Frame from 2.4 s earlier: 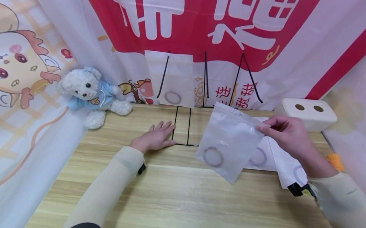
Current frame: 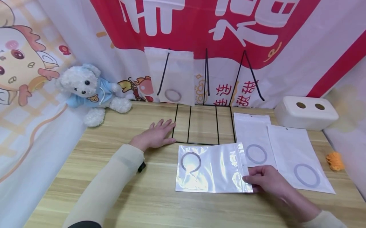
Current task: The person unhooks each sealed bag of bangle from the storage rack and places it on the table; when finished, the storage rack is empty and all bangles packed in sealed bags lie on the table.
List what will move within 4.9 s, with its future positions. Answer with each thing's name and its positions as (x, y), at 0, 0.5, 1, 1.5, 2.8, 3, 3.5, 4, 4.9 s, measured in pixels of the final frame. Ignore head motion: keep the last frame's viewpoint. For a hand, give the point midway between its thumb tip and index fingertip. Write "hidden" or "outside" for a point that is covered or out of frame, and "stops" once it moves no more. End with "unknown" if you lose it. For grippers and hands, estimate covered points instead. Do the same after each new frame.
sealed plastic bag with brownish bangle: (212, 168) (207, 169) stops
right hand: (241, 179) (236, 182) (232, 182) (240, 169) (229, 129) stops

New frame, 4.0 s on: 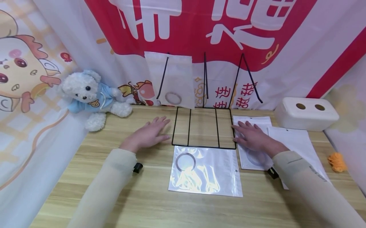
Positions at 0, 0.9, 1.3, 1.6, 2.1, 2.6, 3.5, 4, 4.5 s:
sealed plastic bag with brownish bangle: (171, 80) (171, 80) (171, 80) (171, 80) (171, 80) (173, 80) (169, 83) (168, 87) (167, 95)
left hand: (167, 127) (151, 90) (148, 78) (148, 72) (149, 71) (147, 71) (145, 64) (143, 66) (141, 73)

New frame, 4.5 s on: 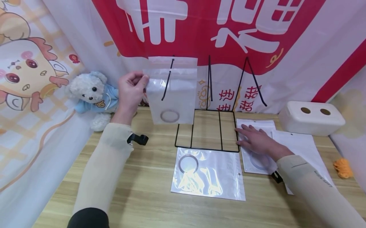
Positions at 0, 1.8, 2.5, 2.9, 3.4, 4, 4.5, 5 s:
sealed plastic bag with brownish bangle: (171, 97) (165, 123) (155, 133) (145, 148) (146, 145) (150, 142) (153, 144) (153, 149)
left hand: (146, 75) (135, 101) (124, 112) (113, 127) (118, 124) (129, 114) (137, 118) (139, 124)

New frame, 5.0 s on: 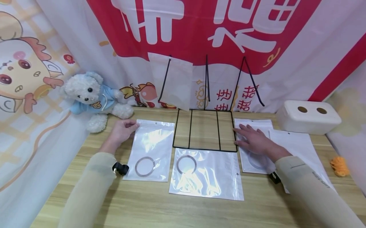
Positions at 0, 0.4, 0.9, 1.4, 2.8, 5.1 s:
sealed plastic bag with pale white bangle: (172, 81) (172, 81) (172, 81) (172, 81) (172, 81) (170, 88)
left hand: (136, 125) (137, 126) (137, 126) (136, 124) (146, 67) (145, 64)

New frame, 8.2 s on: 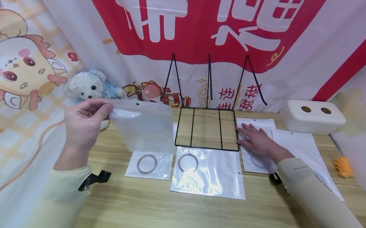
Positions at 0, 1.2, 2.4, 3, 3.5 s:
sealed plastic bag with pale white bangle: (144, 127) (100, 150) (120, 144) (121, 146) hidden
left hand: (109, 104) (68, 123) (104, 117) (107, 119) unknown

